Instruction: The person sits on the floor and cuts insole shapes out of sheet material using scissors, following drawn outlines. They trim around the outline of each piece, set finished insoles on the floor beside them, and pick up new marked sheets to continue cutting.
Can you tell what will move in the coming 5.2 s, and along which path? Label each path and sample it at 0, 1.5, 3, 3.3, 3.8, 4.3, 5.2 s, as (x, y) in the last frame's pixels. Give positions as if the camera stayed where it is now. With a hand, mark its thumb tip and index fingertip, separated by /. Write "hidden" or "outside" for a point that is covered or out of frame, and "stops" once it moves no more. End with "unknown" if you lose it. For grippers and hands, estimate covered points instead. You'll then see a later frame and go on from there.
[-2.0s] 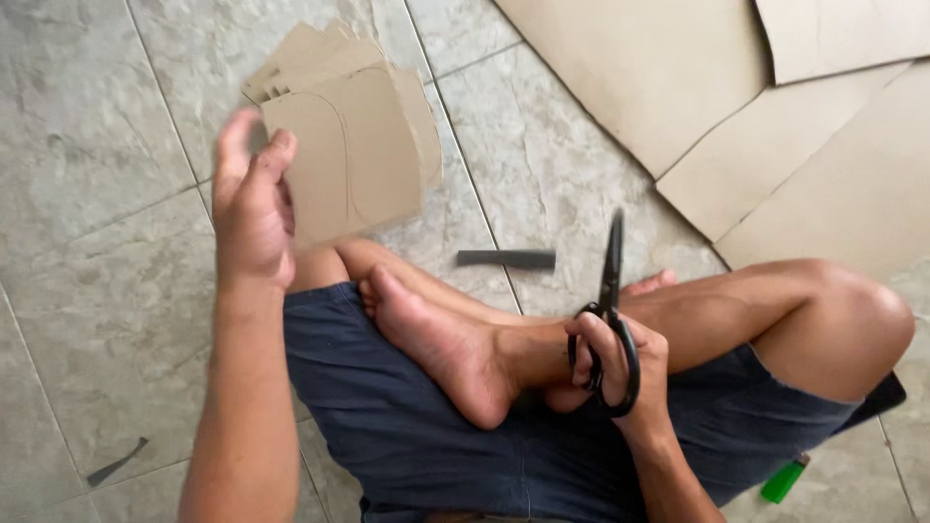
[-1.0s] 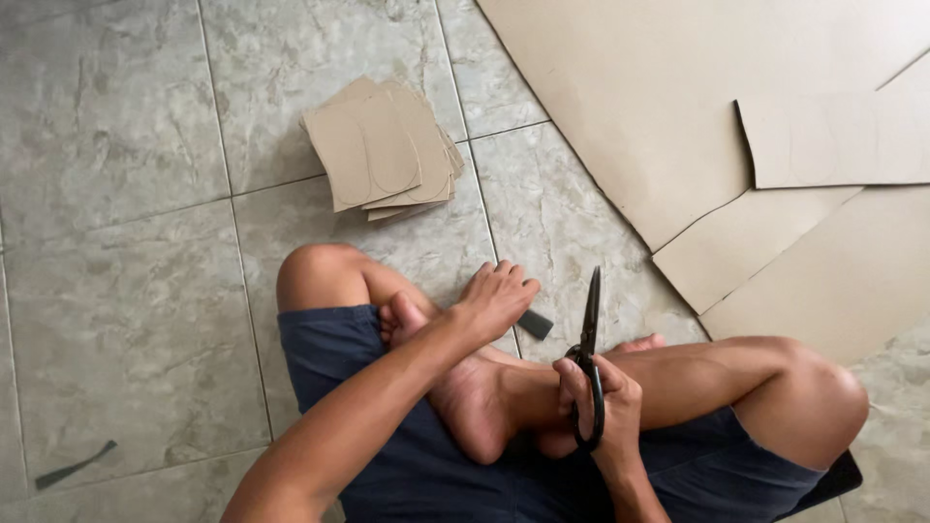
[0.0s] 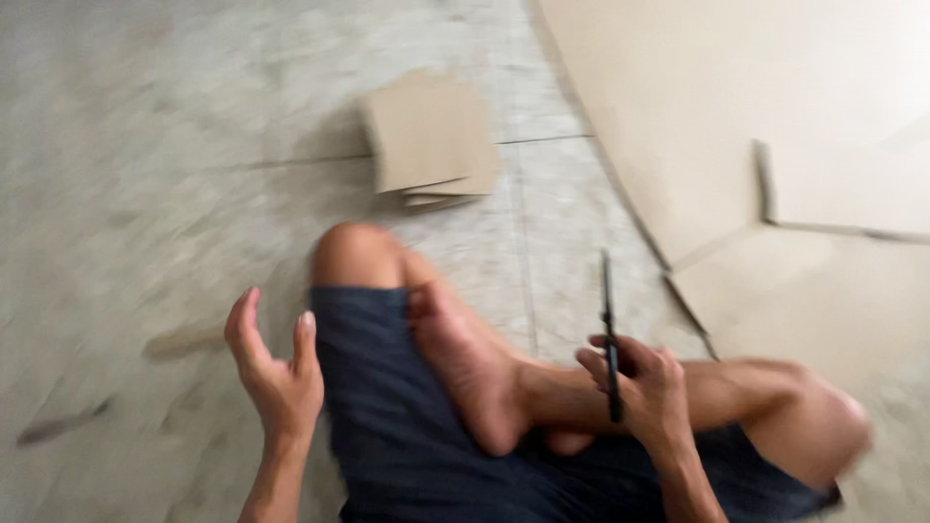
black scissors: (610, 349) (638, 319) (542, 227) (542, 227) (542, 227) (575, 240) (569, 338)
stack of marked tan sheets: (430, 141) (430, 141) (445, 105) (445, 150) (449, 146) (441, 126) hidden
left hand: (307, 314)/(258, 289) (388, 104)/(318, 85) (456, 145)/(452, 90) (440, 209)/(438, 146) (440, 193)/(436, 127) (443, 173)/(411, 106) unknown
right hand: (586, 357)/(599, 342) (613, 330)/(633, 336) (467, 120)/(483, 62) (467, 210)/(498, 95) (464, 192)/(486, 124) (542, 285)/(566, 266) (479, 341)/(484, 309)

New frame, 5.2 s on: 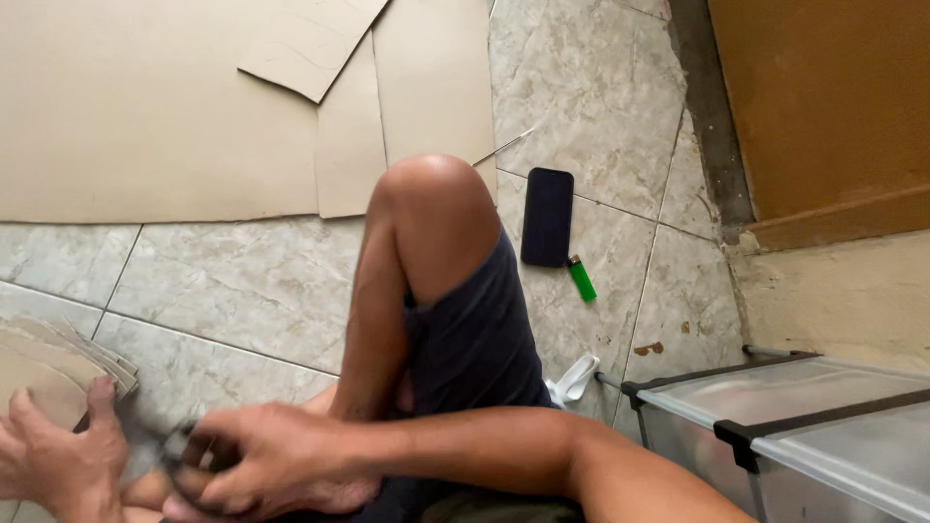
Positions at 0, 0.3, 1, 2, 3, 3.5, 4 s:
black scissors: (177, 447) (196, 512) (264, 354) (210, 434) (173, 464) (211, 442) (256, 432)
tan sheet with insole outlines: hidden hidden (11, 414) (49, 377) (121, 364) (128, 364) (154, 381)
right hand: (201, 497)/(192, 464) outside/(188, 517) (315, 344)/(318, 356) (323, 422)/(318, 402) (295, 463)/(295, 405) (315, 462)/(321, 410) (339, 443)/(342, 414)

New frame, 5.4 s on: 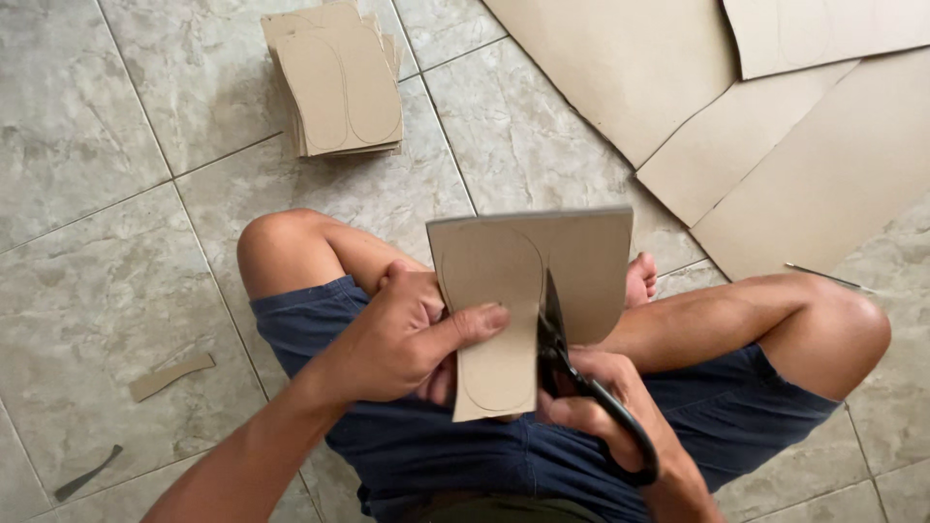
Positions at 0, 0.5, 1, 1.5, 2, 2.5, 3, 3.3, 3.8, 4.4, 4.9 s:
black scissors: (567, 366) (577, 361) (568, 373) (567, 371) (562, 373) (560, 390) (560, 366) (561, 354) (573, 344) (564, 364) (564, 367)
tan sheet with insole outlines: (530, 298) (538, 288) (537, 317) (533, 338) (514, 354) (490, 381) (459, 319) (470, 320) (496, 331) (514, 331) (509, 335)
left hand: (509, 309)/(500, 352) (500, 289)/(508, 314) (499, 309)/(498, 342) (506, 324)/(505, 346) (505, 335)/(507, 344) (502, 362)/(498, 371) (487, 315)/(469, 273) (492, 319)/(459, 265) (506, 320)/(541, 370) (492, 314)/(512, 300) (491, 313)/(515, 314)
right hand: (546, 402)/(548, 381) (543, 378)/(542, 349) (547, 385)/(547, 366) (545, 392)/(546, 369) (534, 404)/(545, 386) (529, 424)/(530, 339) (541, 413)/(528, 359) (560, 414)/(524, 330) (560, 406)/(534, 357) (557, 416)/(521, 336) (553, 429)/(533, 371)

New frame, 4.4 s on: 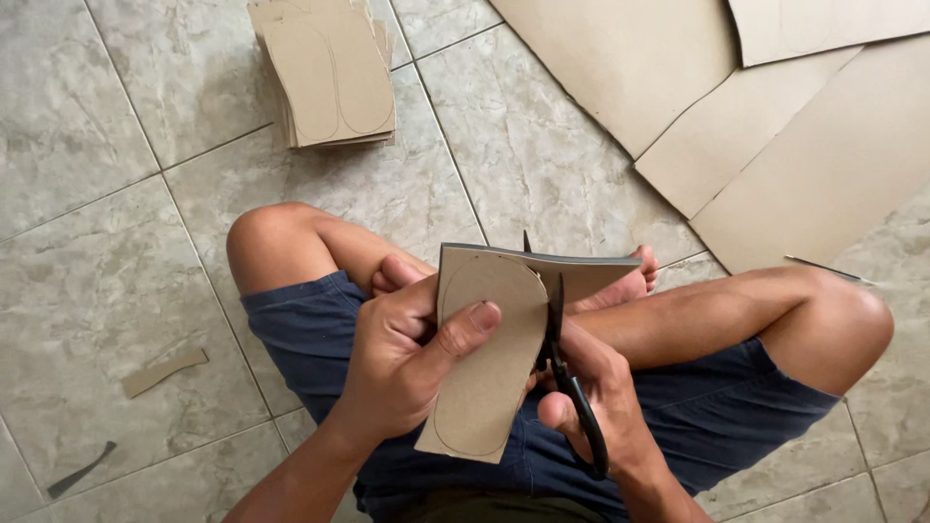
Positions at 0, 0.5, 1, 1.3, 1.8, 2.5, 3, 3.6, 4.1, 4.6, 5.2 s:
tan sheet with insole outlines: (509, 327) (503, 332) (495, 338) (478, 338) (463, 364) (456, 318) (460, 321) (447, 330) (457, 319) (439, 296) (444, 279)
left hand: (485, 310)/(506, 295) (484, 309)/(509, 310) (479, 310)/(499, 321) (474, 309)/(459, 340) (480, 329)/(501, 333) (496, 304)/(515, 294) (494, 318)/(489, 293) (484, 328)/(495, 319) (486, 325)/(490, 335) (473, 320)/(468, 319) (435, 291)/(441, 303)
right hand: (551, 414)/(516, 332) (548, 427)/(529, 366) (543, 428)/(542, 376) (547, 428)/(550, 386) (547, 425)/(531, 337) (542, 400)/(530, 343) (557, 405)/(532, 334) (550, 423)/(535, 373) (578, 428)/(538, 368) (553, 433)/(520, 367) (560, 438)/(528, 352)

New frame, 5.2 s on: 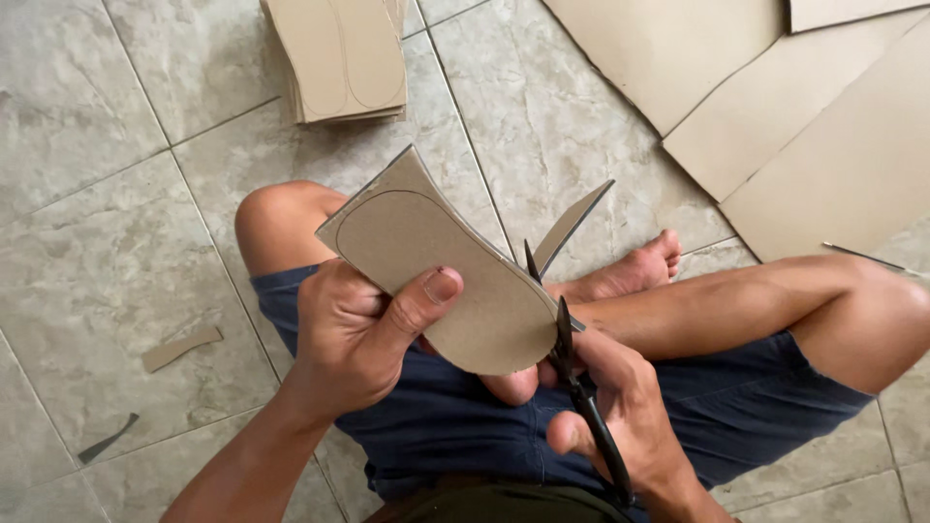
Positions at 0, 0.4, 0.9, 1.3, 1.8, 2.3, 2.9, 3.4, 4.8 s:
black scissors: (573, 375) (564, 389) (565, 402) (573, 400) (587, 420) (580, 344) (571, 388) (570, 389) (566, 372)
tan sheet with insole outlines: (453, 269) (459, 288) (474, 302) (497, 332) (508, 344) (541, 389) (518, 386) (503, 392) (473, 241)
left hand: (444, 282)/(450, 294) (460, 301)/(466, 315) (477, 319)/(480, 331) (497, 340)/(495, 351) (493, 309)/(502, 306) (516, 346)/(535, 329) (511, 354)/(535, 350) (509, 367)/(520, 377) (493, 326)/(517, 343)
right hand: (573, 442)/(541, 344) (558, 457)/(528, 383) (550, 456)/(545, 392) (538, 416)/(534, 346) (541, 412)/(551, 383) (545, 419)/(549, 382) (540, 409)/(536, 369) (536, 424)/(548, 401) (558, 429)/(535, 359)

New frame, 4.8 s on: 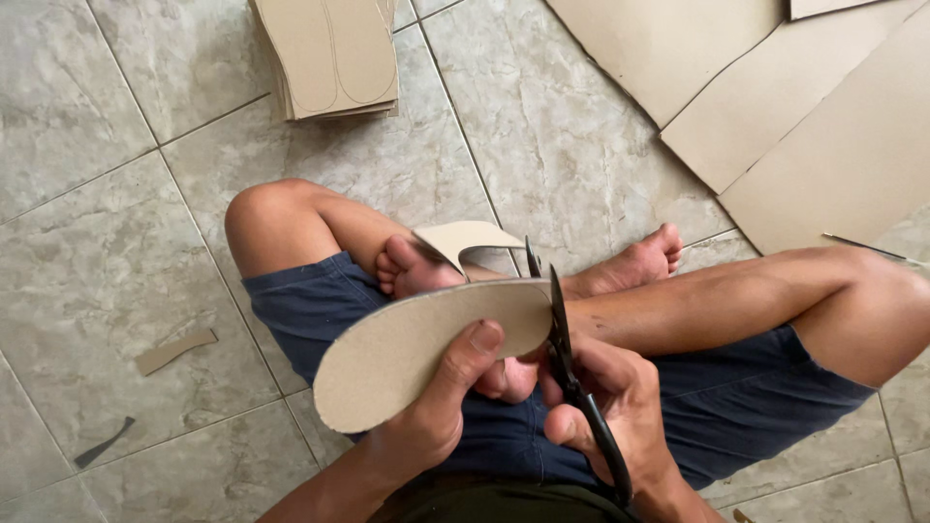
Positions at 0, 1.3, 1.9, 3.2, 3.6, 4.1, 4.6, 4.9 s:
black scissors: (565, 370) (560, 388) (626, 321) (645, 276) (670, 281) (655, 294) (620, 311) (609, 330)
tan sheet with insole outlines: (468, 240) (462, 243) (462, 243) (462, 243) (462, 243) (476, 264) (519, 272) (493, 296)
cut insole, tan with dark back: (429, 346) (415, 301) (532, 316) (513, 252) (497, 71) stops
left hand: (490, 326)/(515, 343) (478, 340)/(493, 356) (498, 286)/(510, 232) (504, 262)/(516, 238) (513, 188)/(521, 120) (509, 206)/(510, 187) (546, 333)/(551, 335) (466, 244)/(480, 220)
right hand: (558, 429)/(533, 357) (569, 456)/(530, 386) (559, 367)/(555, 341) (625, 279)/(605, 287) (646, 281)/(621, 287) (629, 305)/(620, 292) (571, 326)/(571, 315) (591, 364)/(558, 334)

